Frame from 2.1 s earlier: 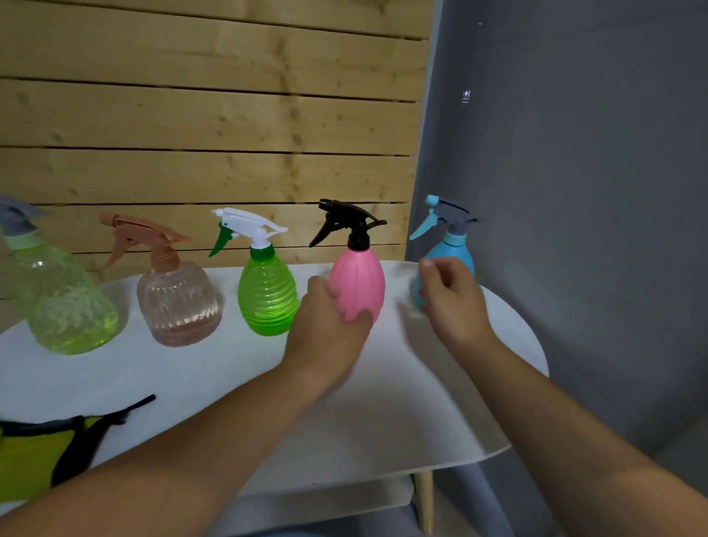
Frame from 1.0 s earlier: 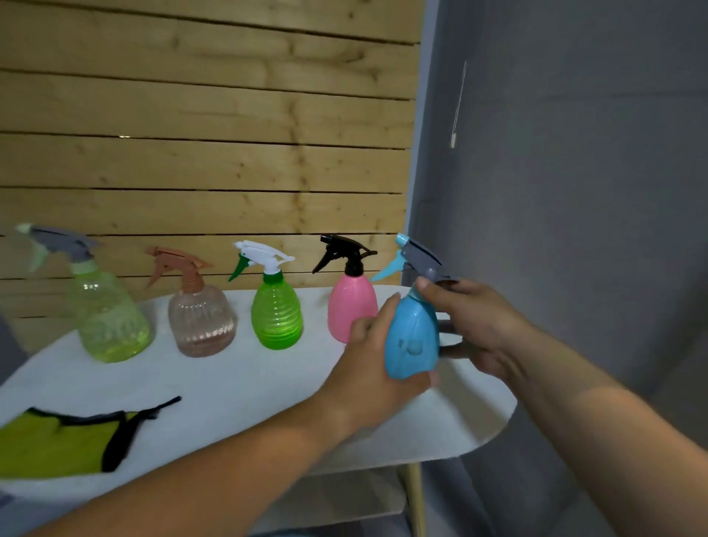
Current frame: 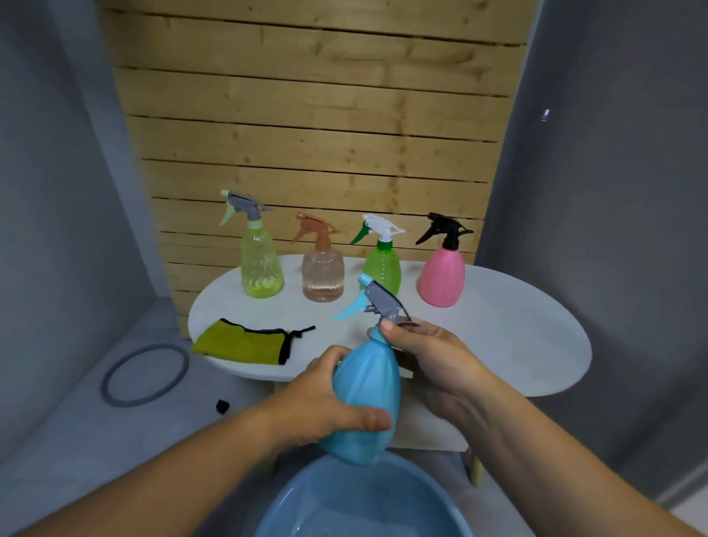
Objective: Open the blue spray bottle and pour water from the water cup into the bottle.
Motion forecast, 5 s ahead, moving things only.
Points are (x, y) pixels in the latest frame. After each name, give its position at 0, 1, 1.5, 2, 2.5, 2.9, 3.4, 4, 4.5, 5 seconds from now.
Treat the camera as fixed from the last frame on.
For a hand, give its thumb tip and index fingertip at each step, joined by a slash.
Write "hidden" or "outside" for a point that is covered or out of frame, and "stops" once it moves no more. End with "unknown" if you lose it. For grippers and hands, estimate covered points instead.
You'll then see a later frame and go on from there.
blue spray bottle body: (364, 401) (365, 402) (350, 401) (348, 398) (347, 411) (319, 422) (324, 418) (325, 495) outside outside
blue and grey spray head with tube: (382, 301) (388, 305) (387, 309) (392, 310) (405, 304) (448, 322) (428, 338) stops
left hand: (391, 422)/(367, 360) (395, 422)/(379, 361) (367, 405)/(366, 368) (350, 380)/(365, 380) (358, 405)/(361, 378) (334, 418)/(331, 391) (339, 417)/(335, 387) (339, 516)/(325, 458) outside/(307, 535) outside
right hand: (375, 325)/(373, 325) (383, 331)/(373, 327) (380, 332)/(374, 327) (383, 330)/(377, 323) (396, 321)/(396, 322) (429, 325)/(439, 341) (418, 336)/(441, 363) (390, 487)/(401, 501) outside outside

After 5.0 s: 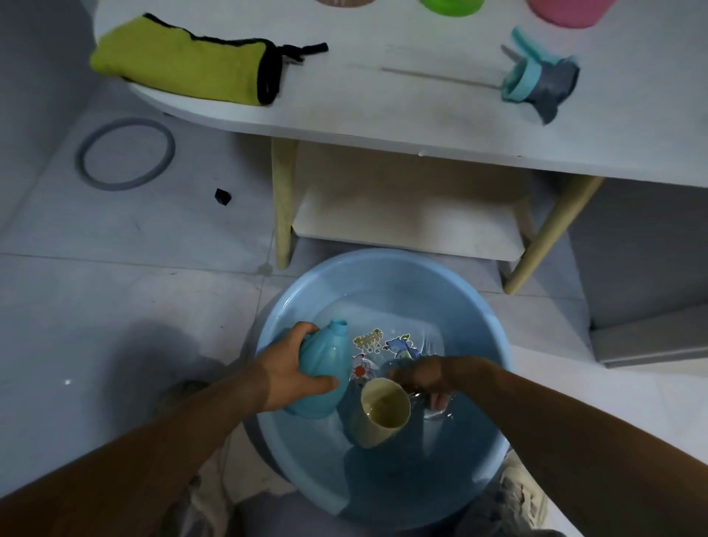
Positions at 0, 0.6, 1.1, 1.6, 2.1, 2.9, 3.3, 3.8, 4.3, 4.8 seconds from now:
blue spray bottle body: (322, 368) (318, 363) (325, 358) (326, 364) (328, 368) (328, 364) (350, 337) (379, 335) (377, 331) (374, 330)
cream cup with gold ring handle: (379, 412) (367, 422) (400, 322) (389, 321) (386, 321) (377, 317) (443, 292) (515, 285) (524, 276) (517, 270)
left hand: (336, 383)/(322, 335) (334, 374)/(315, 331) (342, 369)/(323, 329) (341, 376)/(323, 335) (348, 383)/(326, 339) (343, 380)/(324, 324) (365, 362)/(346, 295) (403, 369)/(379, 285) (399, 367)/(374, 280) (395, 365)/(371, 282)
right hand: (387, 374)/(403, 396) (412, 415)/(413, 420) (413, 328)/(414, 341) (400, 358)/(404, 355) (394, 367)/(400, 360) (413, 323)/(418, 341) (508, 302)/(509, 321) (618, 309)/(568, 311) (608, 304)/(579, 308) (593, 301)/(577, 306)

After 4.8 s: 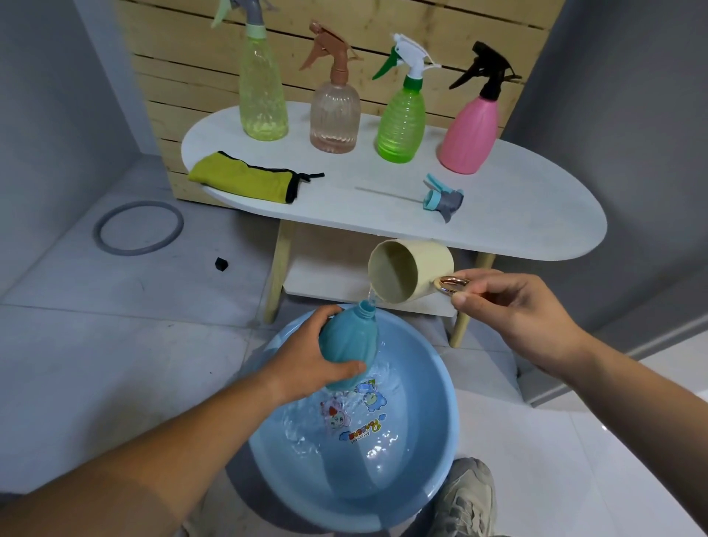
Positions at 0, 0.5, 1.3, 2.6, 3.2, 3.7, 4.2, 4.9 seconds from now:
blue spray bottle body: (350, 343) (348, 345) (347, 346) (312, 367) (308, 369) (303, 363) (328, 347) (343, 342)
cream cup with gold ring handle: (409, 271) (408, 267) (403, 264) (364, 362) (356, 360) (346, 366) (378, 298) (395, 275)
left hand: (363, 366)/(347, 312) (361, 366)/(345, 314) (361, 366)/(344, 315) (326, 386)/(312, 344) (320, 386)/(307, 345) (316, 379)/(302, 338) (344, 367)/(328, 320) (355, 364)/(339, 311)
right hand: (456, 300)/(454, 307) (450, 302)/(451, 307) (440, 312)/(442, 313) (373, 373)/(374, 383) (366, 388)/(366, 388) (366, 376)/(371, 386) (418, 310)/(415, 326) (439, 294)/(434, 303)

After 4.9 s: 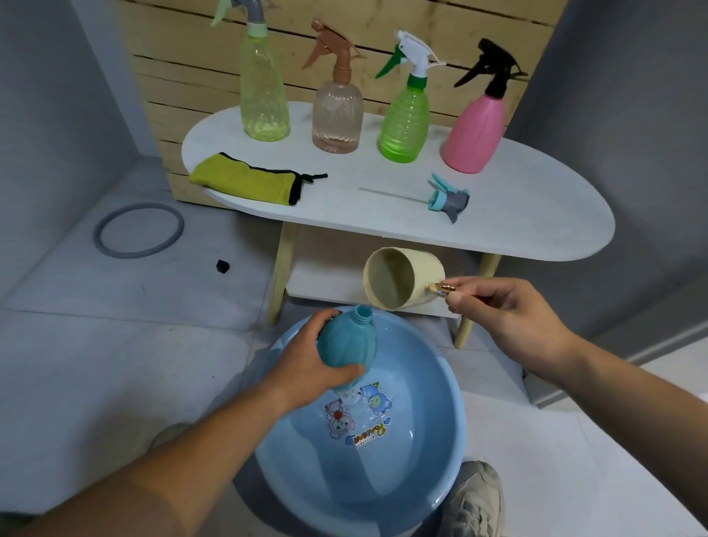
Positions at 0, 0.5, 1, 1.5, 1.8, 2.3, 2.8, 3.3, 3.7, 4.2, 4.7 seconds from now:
blue spray bottle body: (348, 347) (349, 348) (348, 349) (347, 351) (347, 352) (346, 354) (320, 368) (317, 368) (315, 369) (317, 364) (332, 355)
cream cup with gold ring handle: (403, 278) (404, 278) (404, 271) (402, 265) (398, 267) (389, 281) (386, 361) (370, 360) (365, 362) (351, 357) (378, 304)
left hand: (362, 369)/(344, 314) (361, 369)/(344, 317) (360, 371)/(344, 320) (360, 372)/(345, 323) (362, 375)/(345, 323) (362, 377)/(344, 327) (334, 390)/(318, 346) (332, 385)/(316, 343) (327, 386)/(312, 345) (331, 382)/(315, 338) (347, 376)/(332, 329)
right hand: (449, 297)/(444, 306) (447, 297)/(441, 300) (447, 299)/(442, 302) (443, 300)/(439, 302) (438, 308)/(438, 312) (425, 316)/(423, 321) (393, 355)/(406, 375) (367, 373)/(367, 382) (363, 392)/(364, 390) (364, 363)/(371, 378) (420, 314)/(412, 332)

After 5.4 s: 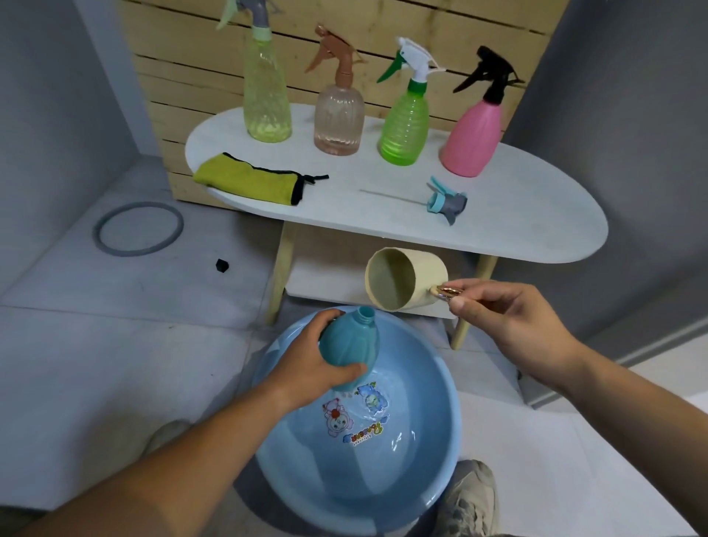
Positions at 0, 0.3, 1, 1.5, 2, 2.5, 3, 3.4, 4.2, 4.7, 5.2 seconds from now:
blue spray bottle body: (351, 347) (349, 348) (347, 348) (346, 349) (346, 349) (347, 350) (321, 362) (314, 358) (316, 358) (315, 346) (332, 325)
cream cup with gold ring handle: (406, 279) (402, 282) (404, 276) (402, 271) (398, 269) (387, 277) (380, 367) (358, 370) (353, 371) (351, 375) (392, 313)
left hand: (363, 368)/(348, 319) (362, 368)/(346, 318) (361, 370)/(345, 319) (362, 370)/(345, 322) (361, 370)/(344, 320) (363, 372)/(345, 320) (334, 381)/(318, 337) (325, 375)/(310, 332) (326, 377)/(312, 336) (327, 361)/(309, 318) (344, 344)/(328, 293)
right hand: (455, 303)/(447, 307) (447, 309)/(438, 308) (445, 307)/(438, 304) (442, 306)/(438, 306) (437, 311)/(435, 312) (427, 325)/(428, 323) (392, 367)/(409, 385) (374, 403)/(373, 401) (375, 401)/(373, 400) (377, 391)/(374, 396) (437, 329)/(427, 341)

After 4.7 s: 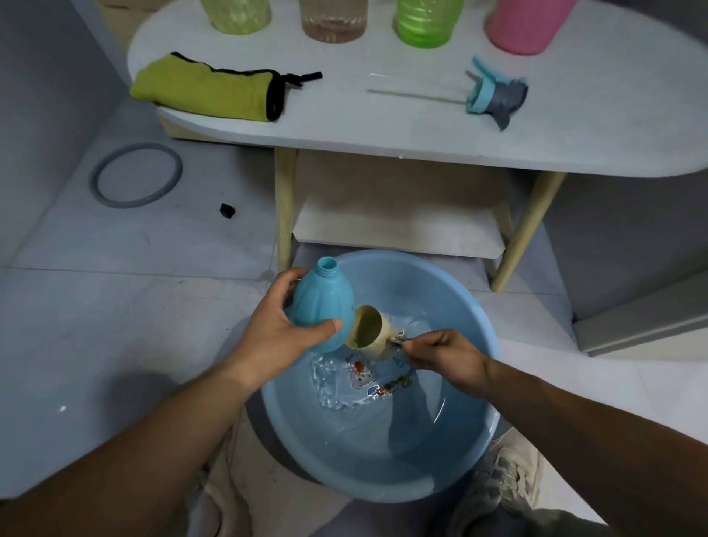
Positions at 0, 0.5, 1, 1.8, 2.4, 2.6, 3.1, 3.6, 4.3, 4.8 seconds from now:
blue spray bottle body: (323, 304) (336, 284) (343, 283) (369, 296) (371, 297) (371, 296) (371, 297) (370, 301) stops
cream cup with gold ring handle: (372, 331) (417, 262) (475, 181) (490, 154) (497, 151) (504, 145) (511, 135) (513, 133) (502, 132) (480, 134)
left hand: (338, 322)/(313, 272) (353, 307)/(327, 242) (370, 323)/(340, 225) (400, 333)/(371, 238) (402, 336)/(372, 240) (402, 333)/(370, 241) (400, 331)/(370, 241) (401, 337)/(370, 244) stops
right hand: (403, 348)/(400, 353) (479, 282)/(465, 296) (636, 197)/(561, 222) (630, 199)/(593, 210) (636, 202)/(595, 201) (645, 204)/(600, 198) (639, 209)/(612, 203) (642, 219)/(620, 198) (614, 229)/(607, 208) (587, 253)/(579, 239)

